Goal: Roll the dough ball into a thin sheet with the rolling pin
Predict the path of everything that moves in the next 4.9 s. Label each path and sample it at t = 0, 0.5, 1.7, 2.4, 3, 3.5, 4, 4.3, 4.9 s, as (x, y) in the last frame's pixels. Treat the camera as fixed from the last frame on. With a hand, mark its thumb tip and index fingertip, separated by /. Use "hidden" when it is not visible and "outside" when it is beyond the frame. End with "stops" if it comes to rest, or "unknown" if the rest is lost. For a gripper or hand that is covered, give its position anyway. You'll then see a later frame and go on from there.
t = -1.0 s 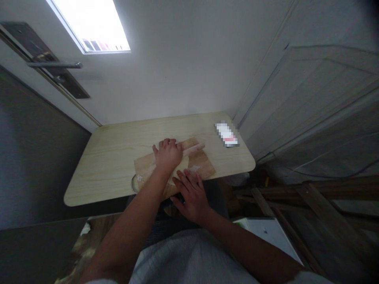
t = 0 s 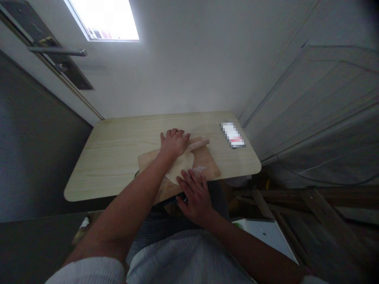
wooden rolling pin: (181, 151) (181, 149) (184, 156) (185, 155) (184, 148) (185, 156) (186, 154) (187, 160) (186, 148)
left hand: (189, 136)/(186, 134) (188, 135)/(186, 135) (197, 146)/(195, 138) (196, 144)/(192, 139) (190, 133)/(186, 131) (197, 146)/(192, 139) (196, 145)/(192, 138) (200, 155)/(196, 145) (193, 134)/(191, 131)
right hand: (179, 197)/(177, 179) (180, 196)/(177, 179) (181, 196)/(177, 179) (181, 196)/(177, 179) (181, 195)/(177, 179) (182, 195)/(178, 179) (183, 197)/(179, 183) (190, 199)/(186, 187) (192, 199)/(187, 188)

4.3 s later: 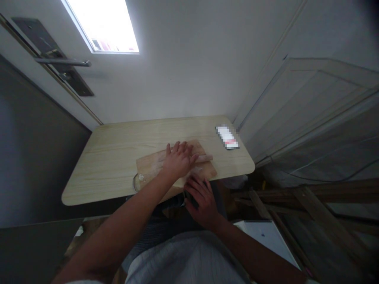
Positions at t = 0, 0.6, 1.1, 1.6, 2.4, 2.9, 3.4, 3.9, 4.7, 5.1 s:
wooden rolling pin: (184, 162) (183, 151) (184, 156) (183, 156) (181, 154) (182, 155) (179, 151) (154, 138) (148, 137) (148, 137)
left hand: (197, 157)/(193, 147) (190, 137)/(187, 134) (194, 148)/(188, 141) (177, 158)/(172, 146) (174, 152)/(171, 145) (175, 155)/(173, 145) (179, 154)/(175, 144) (156, 148)/(158, 146) (151, 148)/(154, 148) (152, 148)/(155, 149)
right hand: (188, 199)/(183, 188) (190, 199)/(184, 188) (188, 198)/(184, 184) (189, 197)/(187, 181) (187, 198)/(188, 181) (186, 196)/(187, 180) (187, 187)/(188, 173) (179, 161)/(178, 152) (175, 163)/(175, 159) (176, 156)/(176, 158)

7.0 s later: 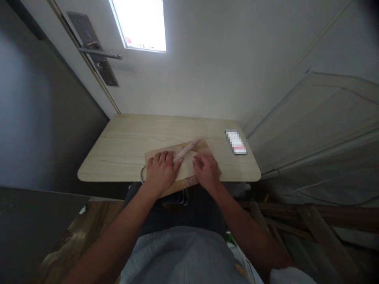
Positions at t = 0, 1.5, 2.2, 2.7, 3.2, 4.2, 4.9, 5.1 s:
wooden rolling pin: (178, 156) (183, 152) (181, 148) (182, 149) (186, 153) (181, 148) (186, 153) (185, 153)
left hand: (181, 162)/(174, 156) (185, 153)/(184, 147) (182, 146)/(180, 141) (186, 149)/(185, 142) (190, 155)/(188, 145) (182, 144)/(181, 139) (189, 153)/(188, 145) (188, 155)/(188, 145)
right hand: (196, 161)/(194, 158) (185, 173)/(191, 158) (186, 176)/(189, 162) (187, 176)/(189, 163) (187, 175)/(190, 162) (187, 188)/(187, 176) stops

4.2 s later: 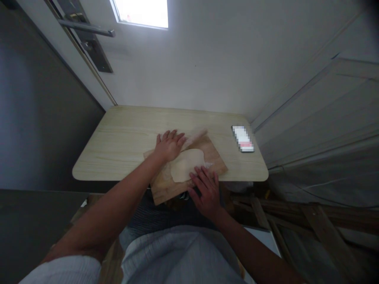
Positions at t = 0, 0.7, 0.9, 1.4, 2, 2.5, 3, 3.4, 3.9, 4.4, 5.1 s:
wooden rolling pin: (184, 144) (190, 150) (189, 150) (191, 152) (193, 153) (186, 145) (191, 150) (190, 149) (186, 144) (191, 151) (190, 147)
left hand: (185, 141)/(184, 134) (193, 151)/(192, 141) (192, 153)/(192, 141) (196, 156)/(194, 143) (197, 157)/(196, 144) (190, 142)/(189, 135) (195, 153)/(197, 142) (194, 151)/(195, 140) (189, 141)/(188, 134) (196, 155)/(197, 144) (192, 148)/(194, 141)
right hand: (191, 188)/(191, 176) (191, 187)/(190, 176) (191, 187)/(190, 176) (191, 187)/(190, 175) (191, 188)/(190, 175) (191, 188)/(190, 176) (191, 187)/(190, 176) (190, 187)/(190, 176) (191, 187)/(190, 176) (191, 188)/(190, 175) (175, 188)/(184, 163)

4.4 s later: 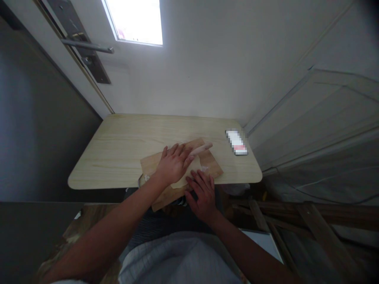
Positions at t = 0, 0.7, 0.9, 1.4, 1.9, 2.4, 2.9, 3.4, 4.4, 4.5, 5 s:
wooden rolling pin: (187, 155) (185, 152) (185, 151) (185, 153) (184, 151) (186, 150) (188, 147) (183, 147) (187, 148) (186, 148) (189, 151)
flattened dough: (185, 171) (183, 171) (183, 171) (184, 171) (184, 171) (184, 170) (182, 164) stops
wooden cutting board: (181, 171) (181, 171) (181, 171) (181, 171) (181, 171) (182, 170) (181, 162) stops
left hand: (192, 160)/(192, 149) (187, 153)/(189, 146) (188, 152)/(189, 146) (188, 155)/(190, 146) (187, 152)/(188, 145) (190, 149)/(191, 144) (186, 146)/(192, 144) (176, 138)/(176, 141) (183, 145)/(181, 139) (185, 149)/(183, 140) (189, 153)/(186, 142)
right hand: (187, 192)/(186, 179) (172, 193)/(181, 168) (171, 195)/(181, 168) (177, 196)/(186, 172) (178, 197)/(187, 173) (170, 197)/(184, 175) (168, 185)/(182, 165) (168, 186)/(182, 165) (180, 182)/(191, 163) stops

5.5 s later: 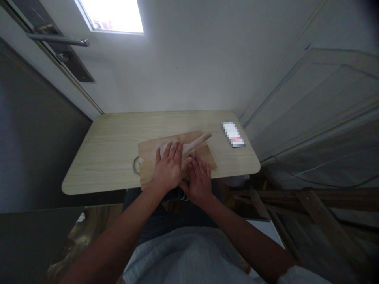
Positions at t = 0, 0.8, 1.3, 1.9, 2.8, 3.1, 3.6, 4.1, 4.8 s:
wooden rolling pin: (186, 151) (184, 150) (183, 147) (188, 154) (191, 157) (191, 152) (191, 155) (193, 157) (191, 150)
left hand: (189, 160)/(184, 143) (183, 153)/(184, 144) (177, 145)/(174, 135) (180, 146)/(180, 135) (180, 140)/(177, 133) (182, 134)/(180, 131) (181, 139)/(177, 130) (183, 142)/(180, 135) (183, 134)/(181, 127)
right hand: (177, 180)/(187, 159) (176, 180)/(187, 159) (184, 178)/(193, 161) stops

